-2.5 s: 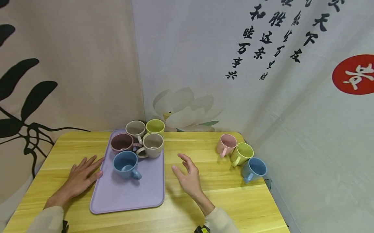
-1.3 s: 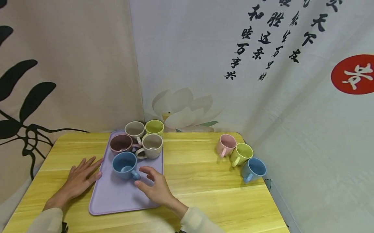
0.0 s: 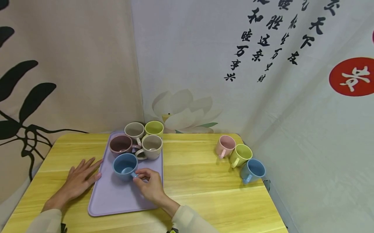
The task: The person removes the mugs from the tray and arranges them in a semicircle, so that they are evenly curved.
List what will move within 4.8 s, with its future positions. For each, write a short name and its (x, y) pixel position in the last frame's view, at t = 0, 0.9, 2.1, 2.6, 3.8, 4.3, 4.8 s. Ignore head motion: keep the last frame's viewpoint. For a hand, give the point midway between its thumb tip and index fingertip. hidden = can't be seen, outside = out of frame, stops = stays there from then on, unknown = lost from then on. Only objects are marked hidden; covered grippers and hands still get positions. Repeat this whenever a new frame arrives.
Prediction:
blue mug: (126, 167) (129, 170) (170, 162) (186, 157) (205, 141) (209, 139) (210, 139)
right hand: (131, 176) (134, 181) (173, 177) (188, 170) (204, 151) (206, 147) (207, 146)

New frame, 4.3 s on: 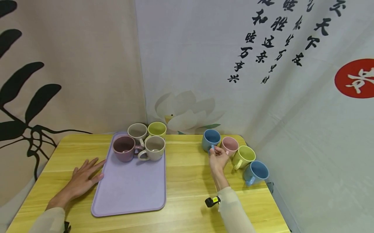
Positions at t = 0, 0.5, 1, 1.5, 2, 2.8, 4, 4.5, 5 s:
right hand: (209, 148) (210, 147) (211, 147) (212, 146) (212, 146) (209, 146) (172, 151) (156, 157) (145, 160)

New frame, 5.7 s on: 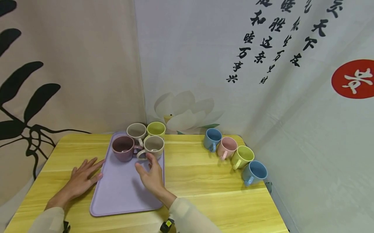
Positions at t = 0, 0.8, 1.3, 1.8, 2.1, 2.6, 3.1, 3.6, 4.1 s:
right hand: (138, 158) (132, 158) (132, 160) (137, 162) (141, 164) (145, 165) (148, 167) (153, 167) (155, 168)

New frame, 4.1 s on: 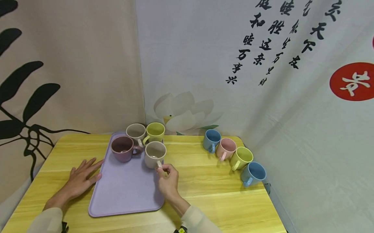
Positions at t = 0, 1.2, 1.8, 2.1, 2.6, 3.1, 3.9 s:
beige mug: (155, 154) (169, 151) (178, 150) (184, 150) (193, 147) (195, 143) (194, 139)
right hand: (154, 169) (169, 166) (180, 164) (186, 164) (194, 159) (195, 154) (193, 149)

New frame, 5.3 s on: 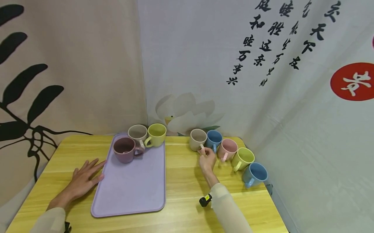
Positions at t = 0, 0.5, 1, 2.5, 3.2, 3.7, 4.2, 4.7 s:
right hand: (198, 149) (198, 148) (198, 147) (185, 148) (166, 148) (156, 149) (143, 153) (139, 152)

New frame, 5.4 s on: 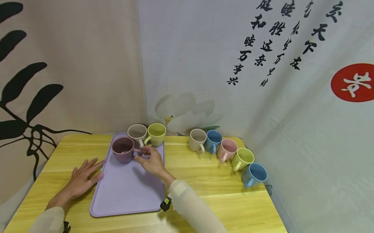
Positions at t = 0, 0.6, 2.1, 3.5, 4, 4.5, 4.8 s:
purple mug: (123, 150) (123, 152) (137, 161) (178, 150) (182, 149) (186, 148) (185, 148)
right hand: (135, 152) (129, 157) (145, 167) (183, 157) (188, 155) stops

